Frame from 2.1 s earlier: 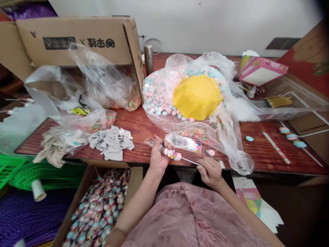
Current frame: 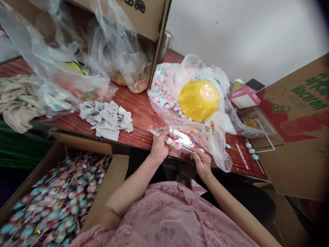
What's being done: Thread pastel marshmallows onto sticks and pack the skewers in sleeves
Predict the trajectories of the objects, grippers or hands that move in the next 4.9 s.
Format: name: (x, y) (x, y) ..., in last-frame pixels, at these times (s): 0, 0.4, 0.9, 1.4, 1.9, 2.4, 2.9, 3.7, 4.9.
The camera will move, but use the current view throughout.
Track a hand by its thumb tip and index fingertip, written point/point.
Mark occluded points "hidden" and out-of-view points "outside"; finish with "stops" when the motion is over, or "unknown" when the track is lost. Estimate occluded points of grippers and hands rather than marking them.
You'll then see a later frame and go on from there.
pastel marshmallow skewer: (176, 144) (178, 148) (198, 147) (198, 146) (196, 142) (193, 141) (194, 134) (202, 162) (207, 145)
clear printed sleeve: (160, 134) (164, 132) (186, 133) (187, 135) (187, 126) (189, 131) (191, 130) (202, 162) (209, 144)
left hand: (170, 126)/(168, 135) (173, 125)/(171, 136) (186, 119)/(188, 132) (191, 126)/(191, 137) (198, 124)/(189, 130) (198, 126)/(191, 134) (209, 132)/(199, 142) (201, 165)/(201, 168) (207, 148)/(200, 156)
right hand: (194, 153)/(188, 150) (187, 154)/(184, 160) (208, 159)/(205, 159) (207, 156)/(204, 156) (204, 150)/(201, 159) (200, 150)/(195, 151) (202, 150)/(197, 154) (204, 165)/(195, 157) (231, 145)/(225, 145)

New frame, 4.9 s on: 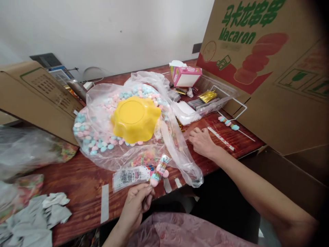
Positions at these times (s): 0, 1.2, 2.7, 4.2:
pastel marshmallow skewer: (157, 174) (120, 167) (146, 166) outside
clear printed sleeve: (160, 169) (120, 162) (147, 162) outside
gold twist tie: hidden (144, 169) (140, 182) (146, 227)
left hand: (154, 184)/(154, 195) (123, 182)/(129, 186) (141, 182)/(144, 195) (144, 238)/(142, 242)
right hand: (196, 142)/(192, 144) (148, 173)/(150, 172) (146, 184)/(137, 182) (152, 224)/(152, 226)

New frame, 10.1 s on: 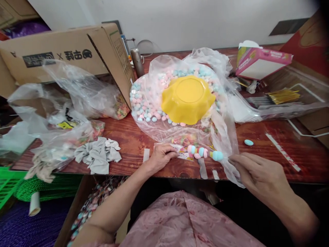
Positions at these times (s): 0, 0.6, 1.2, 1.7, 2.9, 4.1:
pastel marshmallow skewer: (206, 153) (216, 155) (205, 166) (204, 166) (194, 175) (190, 178)
clear printed sleeve: (177, 150) (177, 150) (179, 152) (177, 154) (182, 176) (182, 178)
left hand: (177, 154)/(178, 156) (180, 156)/(178, 161) (184, 160)/(179, 163) (182, 162)/(180, 167) (196, 196)/(194, 178) (191, 197)/(199, 160)
right hand: (235, 162)/(227, 161) (253, 174)/(243, 169) (237, 174)/(227, 172) (238, 173)/(228, 173) (224, 176)/(212, 176) (213, 180)/(210, 186)

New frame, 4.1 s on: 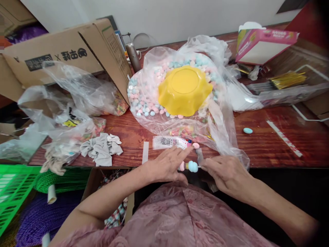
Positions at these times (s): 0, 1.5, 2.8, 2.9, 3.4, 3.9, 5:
pastel marshmallow skewer: (186, 166) (190, 162) (182, 167) (182, 167) (183, 166) (182, 160) (185, 159)
clear printed sleeve: (178, 167) (180, 160) (177, 163) (178, 165) (171, 163) (177, 160) (184, 160)
left hand: (187, 183)/(194, 149) (178, 161)/(180, 158) (183, 170)/(175, 165) (185, 172)/(177, 165) (191, 176)/(185, 167) (182, 169)/(178, 166) (186, 156)/(185, 165)
right hand: (207, 166)/(205, 173) (210, 164)/(215, 175) (207, 178)/(204, 184) (207, 176)/(203, 183) (191, 166)/(190, 171) (207, 158)/(201, 163) (188, 159)/(188, 163)

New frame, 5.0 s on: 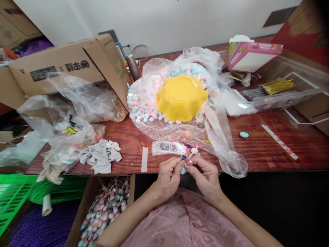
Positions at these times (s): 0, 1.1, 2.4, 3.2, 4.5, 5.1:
pastel marshmallow skewer: (185, 165) (181, 178) (181, 163) (182, 152) (171, 188) (182, 187)
clear printed sleeve: (184, 165) (181, 178) (180, 165) (181, 152) (168, 188) (180, 185)
gold twist tie: (208, 141) (208, 141) (215, 138) (182, 160) (186, 179) (185, 195)
left hand: (185, 161)/(185, 171) (183, 183)/(180, 182) (188, 154)/(187, 163) (182, 153)/(187, 161) (185, 191)/(185, 194) (182, 200)/(175, 190)
right hand: (188, 165)/(188, 168) (186, 171)/(190, 182) (219, 139)/(213, 138) (189, 154)/(181, 154) (196, 190)/(188, 191) (192, 192)/(192, 196)

